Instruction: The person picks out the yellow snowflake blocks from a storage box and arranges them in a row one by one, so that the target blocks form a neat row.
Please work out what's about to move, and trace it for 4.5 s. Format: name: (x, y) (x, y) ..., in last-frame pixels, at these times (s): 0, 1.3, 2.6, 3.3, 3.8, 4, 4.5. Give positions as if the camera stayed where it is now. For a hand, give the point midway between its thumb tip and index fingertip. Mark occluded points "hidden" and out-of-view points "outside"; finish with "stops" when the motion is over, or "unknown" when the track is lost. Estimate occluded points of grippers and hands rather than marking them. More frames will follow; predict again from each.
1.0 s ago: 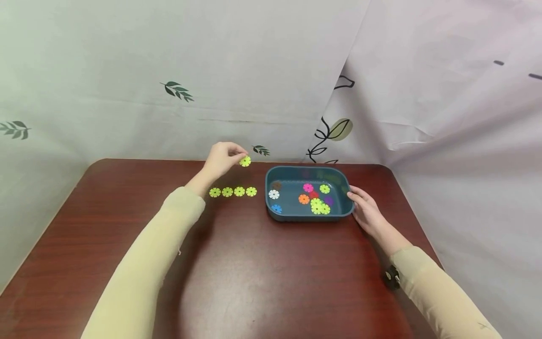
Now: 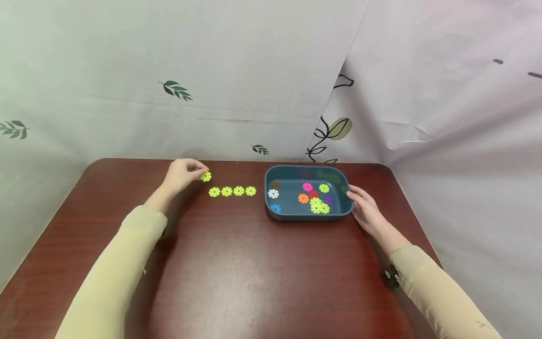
yellow snowflake block: (206, 176) (201, 192) stops
left hand: (201, 171) (197, 188) (212, 171) (249, 166) (282, 174) (292, 179) (307, 194)

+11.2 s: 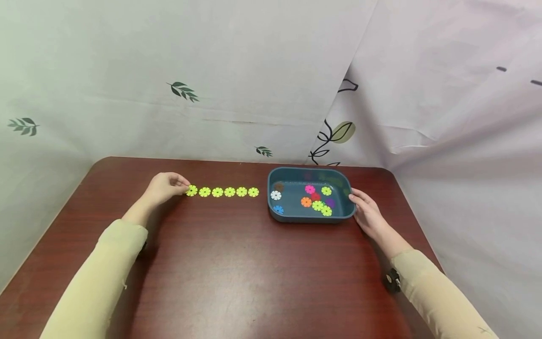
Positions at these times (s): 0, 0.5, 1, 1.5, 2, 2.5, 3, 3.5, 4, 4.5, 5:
left hand: (182, 188) (183, 189) (183, 189) (183, 188) (184, 182) (202, 169) (233, 163) (264, 166) (291, 175) (309, 187) (323, 202)

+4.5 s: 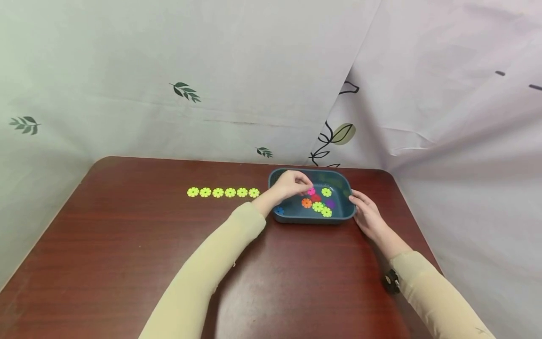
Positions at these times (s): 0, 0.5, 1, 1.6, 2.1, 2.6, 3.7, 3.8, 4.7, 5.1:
yellow snowflake block: (326, 212) (326, 212) (326, 212) (328, 213) (329, 213) (329, 213) (329, 213) (330, 213) (329, 206) (323, 198)
left hand: (310, 188) (323, 203) (326, 208) (326, 213) (326, 214) (327, 214) (326, 216) (326, 215) (327, 205) (320, 195)

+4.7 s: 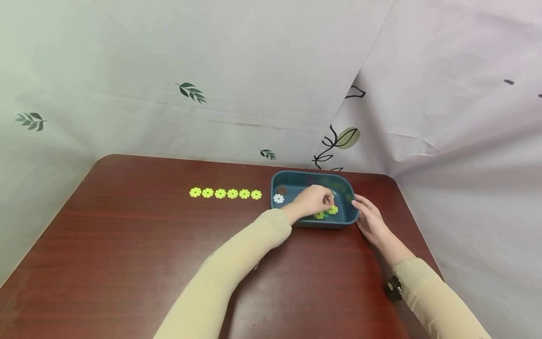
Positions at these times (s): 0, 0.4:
left hand: (330, 209) (323, 199)

